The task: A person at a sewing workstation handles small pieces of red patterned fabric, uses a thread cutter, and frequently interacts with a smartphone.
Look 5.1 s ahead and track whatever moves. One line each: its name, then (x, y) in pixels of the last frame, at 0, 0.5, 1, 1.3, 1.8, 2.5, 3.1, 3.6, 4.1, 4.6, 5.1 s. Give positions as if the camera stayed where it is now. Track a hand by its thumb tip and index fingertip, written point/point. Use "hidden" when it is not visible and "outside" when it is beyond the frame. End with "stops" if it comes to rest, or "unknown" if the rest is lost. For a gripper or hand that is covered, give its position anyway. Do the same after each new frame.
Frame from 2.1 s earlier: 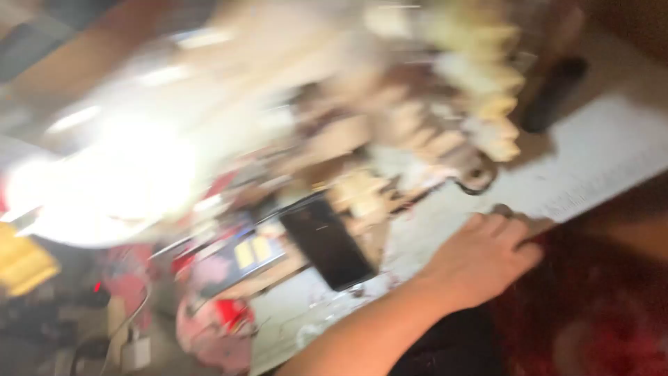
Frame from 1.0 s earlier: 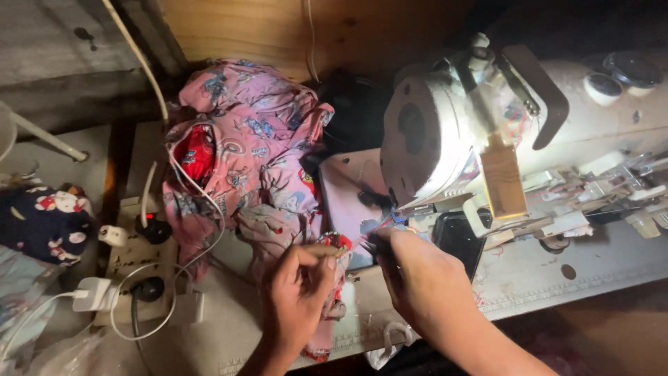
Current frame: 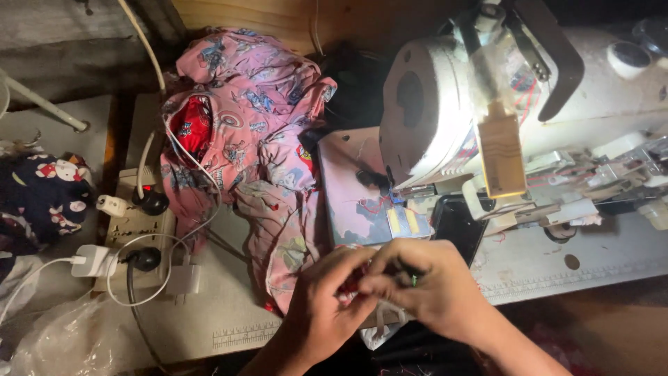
small red and pink patterned garment: (287, 251) (286, 245) (289, 244) (296, 270) (258, 357) (269, 357) (279, 284) (290, 271) (307, 285) (316, 300) (354, 264)
green thread snips: (405, 277) (388, 271) (374, 272) (455, 261) (550, 248) stops
left hand: (367, 281)/(364, 274) (355, 270)/(354, 272) (359, 278)/(357, 282) (285, 240)/(294, 224) (294, 127)/(259, 121) (239, 295)/(217, 278) (322, 299)/(324, 316) (356, 310)/(359, 285) (344, 326)/(346, 323) (318, 352)/(331, 339) (367, 179)/(357, 181)
right hand: (363, 279)/(376, 273) (381, 278)/(383, 255) (380, 283)/(381, 267) (506, 265)/(507, 255) (453, 369)/(434, 331) outside (386, 287)/(381, 314) (398, 305)/(386, 295) (390, 340)/(383, 312) outside/(397, 325) (397, 251)/(389, 274)

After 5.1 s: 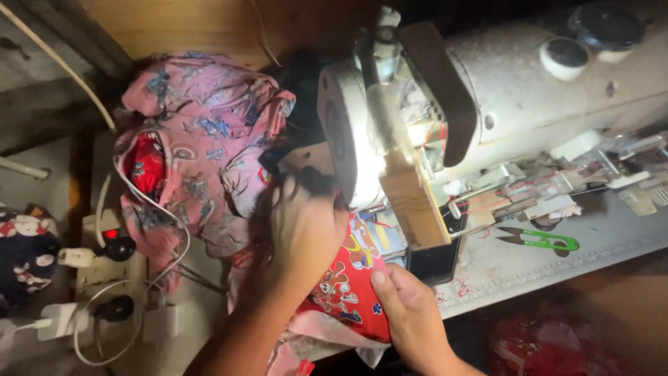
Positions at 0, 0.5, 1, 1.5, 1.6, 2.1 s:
small red and pink patterned garment: (334, 292) (339, 282) (342, 283) (339, 275) (338, 273) (331, 262)
left hand: (338, 200)/(329, 202) (340, 187)/(340, 175) (338, 189)/(342, 173) (331, 180)/(333, 156) (328, 168)/(329, 156) (295, 256)/(293, 266)
right hand: (377, 273)/(373, 297) (388, 284)/(378, 294) (385, 283)/(374, 291) (390, 302)/(376, 315) (388, 294)/(377, 311) (408, 266)/(392, 288)

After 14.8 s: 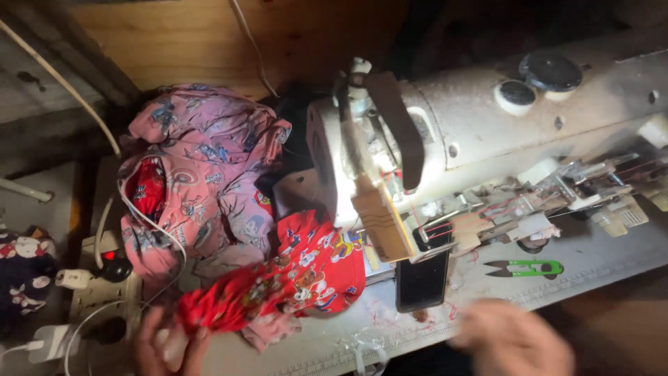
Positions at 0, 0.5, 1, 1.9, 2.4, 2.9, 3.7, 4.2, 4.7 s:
small red and pink patterned garment: (287, 277) (269, 286) (267, 280) (241, 299) (243, 301) (243, 296) (240, 306) stops
green thread snips: (526, 268) (526, 268) (526, 268) (551, 271) (329, 261) (357, 286) (335, 318) (316, 323) (361, 335)
left hand: (218, 334)/(180, 322) (335, 224)/(329, 217) (330, 214)/(321, 218) (343, 303)/(304, 281) (286, 287)/(293, 286) (291, 326)/(290, 334) (296, 304)/(299, 305) (286, 315)/(289, 311) (290, 335)/(294, 332)

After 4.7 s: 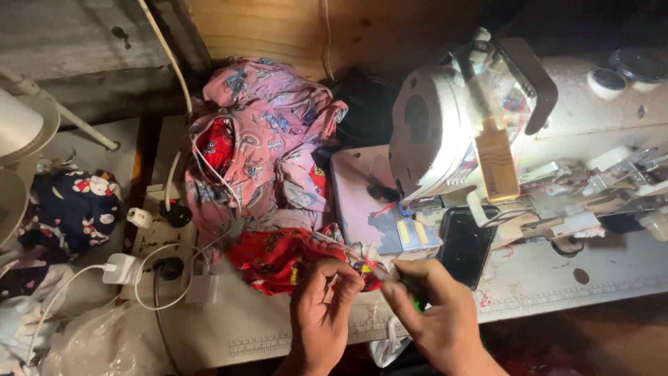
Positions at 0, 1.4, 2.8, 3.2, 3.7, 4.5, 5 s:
small red and pink patterned garment: (292, 259) (299, 259) (307, 268) (304, 268) (284, 302) (304, 303) (307, 296)
green thread snips: (412, 292) (417, 278) (527, 251) (545, 257) stops
left hand: (355, 278)/(356, 278) (360, 263)/(370, 261) (333, 373)/outside (241, 252)/(222, 247) (236, 309)/(228, 290) (315, 313)/(315, 311) (324, 313)/(322, 316)
right hand: (391, 285)/(396, 268) (401, 282)/(406, 267) (524, 258)/(536, 244) (438, 259)/(488, 246) (466, 326)/(488, 305) (488, 292)/(482, 280) (494, 273)/(493, 256)

